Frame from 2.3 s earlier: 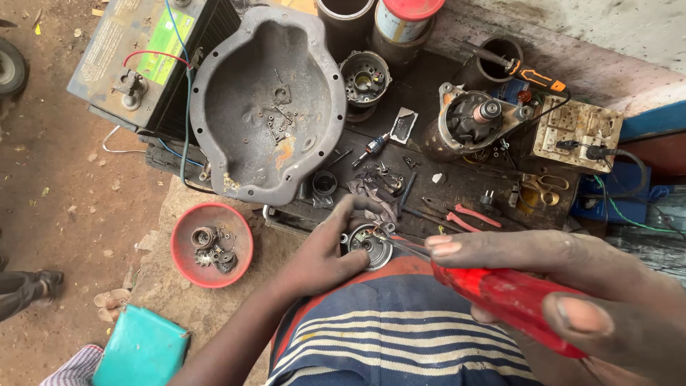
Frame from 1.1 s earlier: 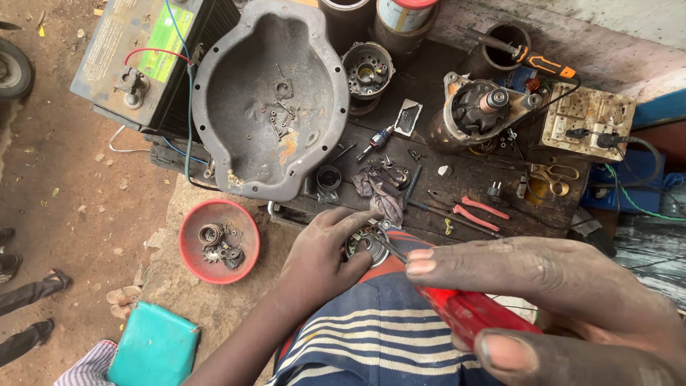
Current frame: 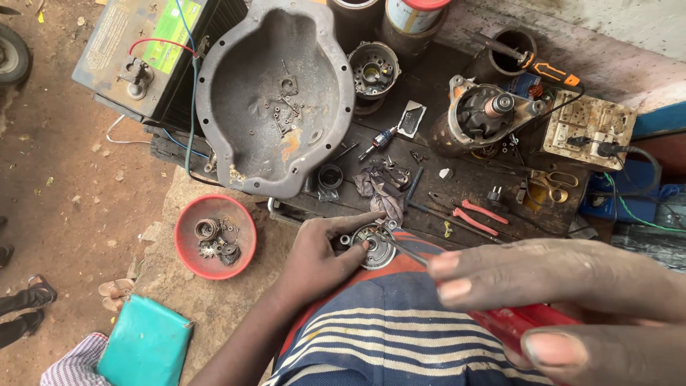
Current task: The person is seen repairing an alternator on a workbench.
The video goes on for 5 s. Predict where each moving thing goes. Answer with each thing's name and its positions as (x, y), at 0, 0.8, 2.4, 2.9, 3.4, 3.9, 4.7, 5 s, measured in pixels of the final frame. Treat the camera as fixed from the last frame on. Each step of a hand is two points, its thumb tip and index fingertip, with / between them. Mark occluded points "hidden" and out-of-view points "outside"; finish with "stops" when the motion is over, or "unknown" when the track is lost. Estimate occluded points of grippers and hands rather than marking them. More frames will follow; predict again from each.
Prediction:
long red-handled screwdriver: (482, 311) (468, 350) hidden hidden (505, 297) (507, 297) (498, 316) (505, 309)
round silver end cap with brush holder: (373, 246) (374, 246) (378, 246) (392, 249) (386, 228) (389, 222) (400, 238) (402, 238)
left hand: (362, 248)/(380, 210) (363, 246)/(383, 220) (367, 248)/(385, 215) (391, 244)/(413, 224) (384, 220)/(391, 193) (381, 230)/(391, 207) (395, 241)/(398, 227) (400, 241)/(400, 229)
right hand: (563, 385)/(535, 333) outside/(448, 326) unknown

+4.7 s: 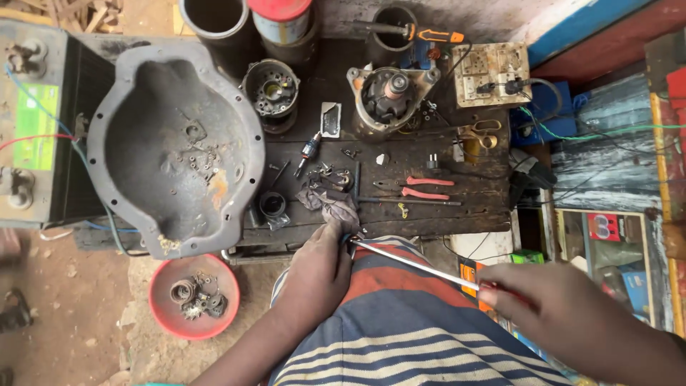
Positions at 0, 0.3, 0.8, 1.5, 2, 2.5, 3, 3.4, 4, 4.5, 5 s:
long red-handled screwdriver: (461, 282) (467, 271) (464, 272) (459, 269) (453, 277) (583, 205) (460, 106) (455, 98) (450, 98) (452, 96) (442, 94)
round silver end cap with brush holder: (349, 242) (351, 242) (349, 242) (349, 244) (345, 246) (299, 225) (328, 223) (337, 219) (352, 213) (355, 210) (356, 208)
left hand: (345, 247)/(345, 232) (350, 247)/(347, 234) (343, 248)/(351, 230) (342, 250)/(348, 229) (337, 253)/(346, 233) (282, 221)/(300, 199) (274, 209)/(319, 171) (288, 214)/(332, 179) (310, 206)/(348, 184) (314, 202)/(350, 181) (317, 199)/(351, 179)
right hand: (493, 297)/(496, 294) (498, 299)/(499, 277) (494, 295)/(498, 278) (496, 302)/(483, 269) (478, 291)/(478, 287) (507, 218)/(513, 212) (436, 123)/(441, 123) (434, 116)/(441, 116) (435, 113)/(440, 116) (437, 111)/(444, 114) (430, 114)/(437, 116)

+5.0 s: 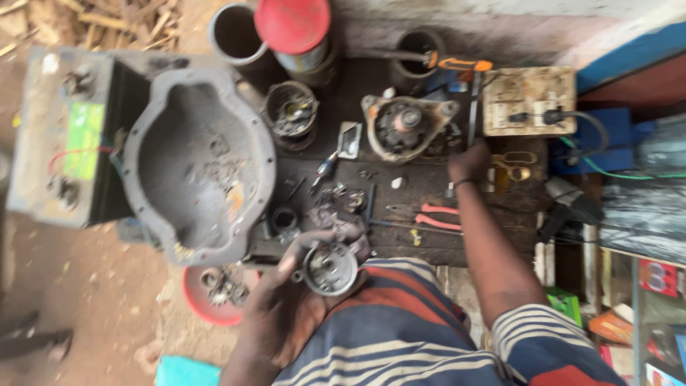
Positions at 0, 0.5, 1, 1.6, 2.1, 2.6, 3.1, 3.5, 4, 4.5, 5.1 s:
long red-handled screwdriver: (473, 120) (490, 175) (476, 217) (409, 269) (406, 284) (400, 267) (406, 251) (425, 242) (397, 266) (378, 304) (405, 272)
round silver end cap with brush holder: (329, 268) (335, 274) (369, 306) (362, 332) (358, 336) (346, 338) (341, 335) (342, 334) (344, 332) (334, 345) (326, 340)
left hand: (286, 259)/(332, 234) (311, 269)/(341, 241) (362, 317)/(376, 274) (353, 341)/(349, 293) (350, 343)/(348, 301) (336, 342)/(342, 296) (339, 343)/(339, 294) (340, 341)/(351, 291) (349, 345)/(340, 307) (337, 355)/(331, 318) (337, 357)/(328, 298)
right hand: (457, 140)/(465, 143) (467, 192)/(473, 193) (435, 267)/(431, 258) (380, 325)/(384, 304) (375, 325)/(377, 308) (377, 318)/(378, 299) (395, 299)/(392, 280) (400, 294)/(395, 284) (386, 306)/(381, 294) (369, 329)/(366, 312) (390, 307)/(386, 295)

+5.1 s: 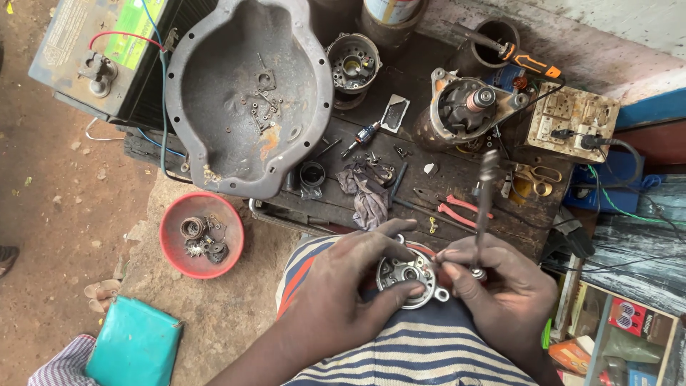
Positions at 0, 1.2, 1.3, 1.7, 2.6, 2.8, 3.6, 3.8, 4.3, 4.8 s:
long red-handled screwdriver: (481, 236) (490, 230) (489, 230) (480, 223) (514, 300) (526, 326) (517, 323) (513, 316) (565, 305) (531, 307)
round silver end cap with brush holder: (406, 279) (405, 278) (410, 281) (413, 272) (390, 239) (394, 240) (395, 254) (396, 255) (384, 237) (376, 234)
left hand: (418, 296)/(412, 240) (429, 238)/(444, 249) (442, 240)/(447, 251) (448, 237)/(445, 253) (384, 199)/(396, 201) (388, 196)/(402, 203) (402, 215)/(413, 225) (402, 218)/(414, 229) (388, 200)/(399, 205) (384, 186)/(389, 196)
right hand: (456, 266)/(455, 254) (457, 262)/(459, 249) (456, 260)/(460, 249) (455, 254)/(457, 242) (563, 368)/(534, 341) (566, 367)/(552, 347) (499, 347)/(494, 309) (502, 341)/(490, 311) (581, 331)/(555, 309) (563, 338)/(536, 317)

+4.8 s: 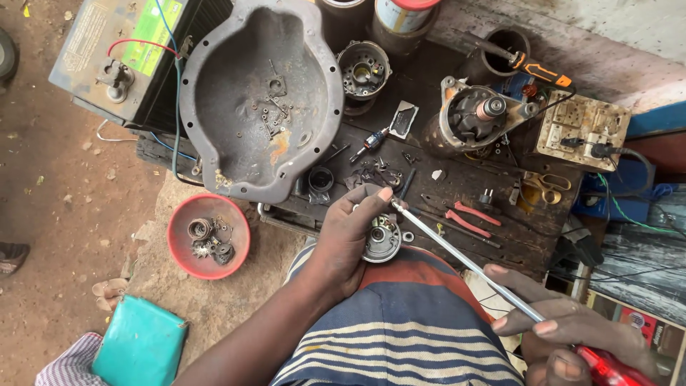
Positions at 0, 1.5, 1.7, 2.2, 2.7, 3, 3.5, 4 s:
long red-handled screwdriver: (531, 312) (535, 320) (525, 319) (522, 319) (514, 306) (495, 260) (446, 213) (456, 194)
left hand: (386, 191)/(392, 201) (341, 189)/(387, 197) (346, 188)/(392, 199) (347, 187)/(395, 201) (352, 184)/(401, 204) stops
right hand: (562, 344)/(536, 322) (468, 290)/(464, 281) (454, 294)/(452, 283) (449, 287)/(448, 279) (428, 276)/(432, 256) (414, 250)/(403, 221) (388, 229)/(380, 204) (385, 227)/(382, 188)

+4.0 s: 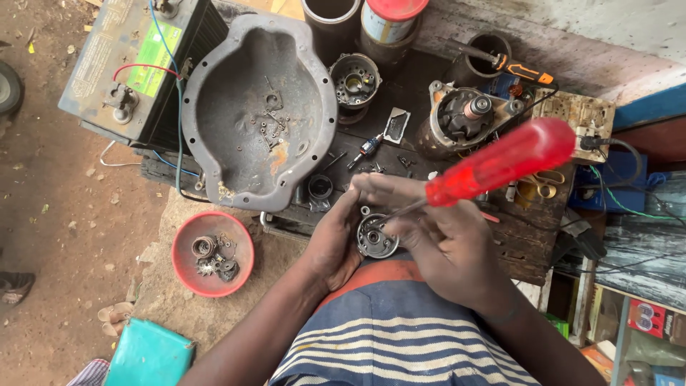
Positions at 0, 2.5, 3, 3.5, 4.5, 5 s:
long red-handled screwdriver: (450, 188) (526, 281) (510, 306) (505, 296) (500, 301) (487, 296)
round silver end cap with brush holder: (377, 236) (378, 244) (387, 245) (382, 251) (389, 249) (386, 241)
left hand: (352, 184)/(391, 193) (393, 235)/(409, 224) (393, 213)/(401, 229) (389, 213)/(401, 224) (401, 210)/(403, 231) (392, 204)/(398, 227)
right hand: (387, 224)/(381, 187) (620, 305)/(593, 294) (559, 329)/(554, 311) (535, 317)/(544, 295) (527, 323)/(534, 292) (518, 319)/(521, 293)

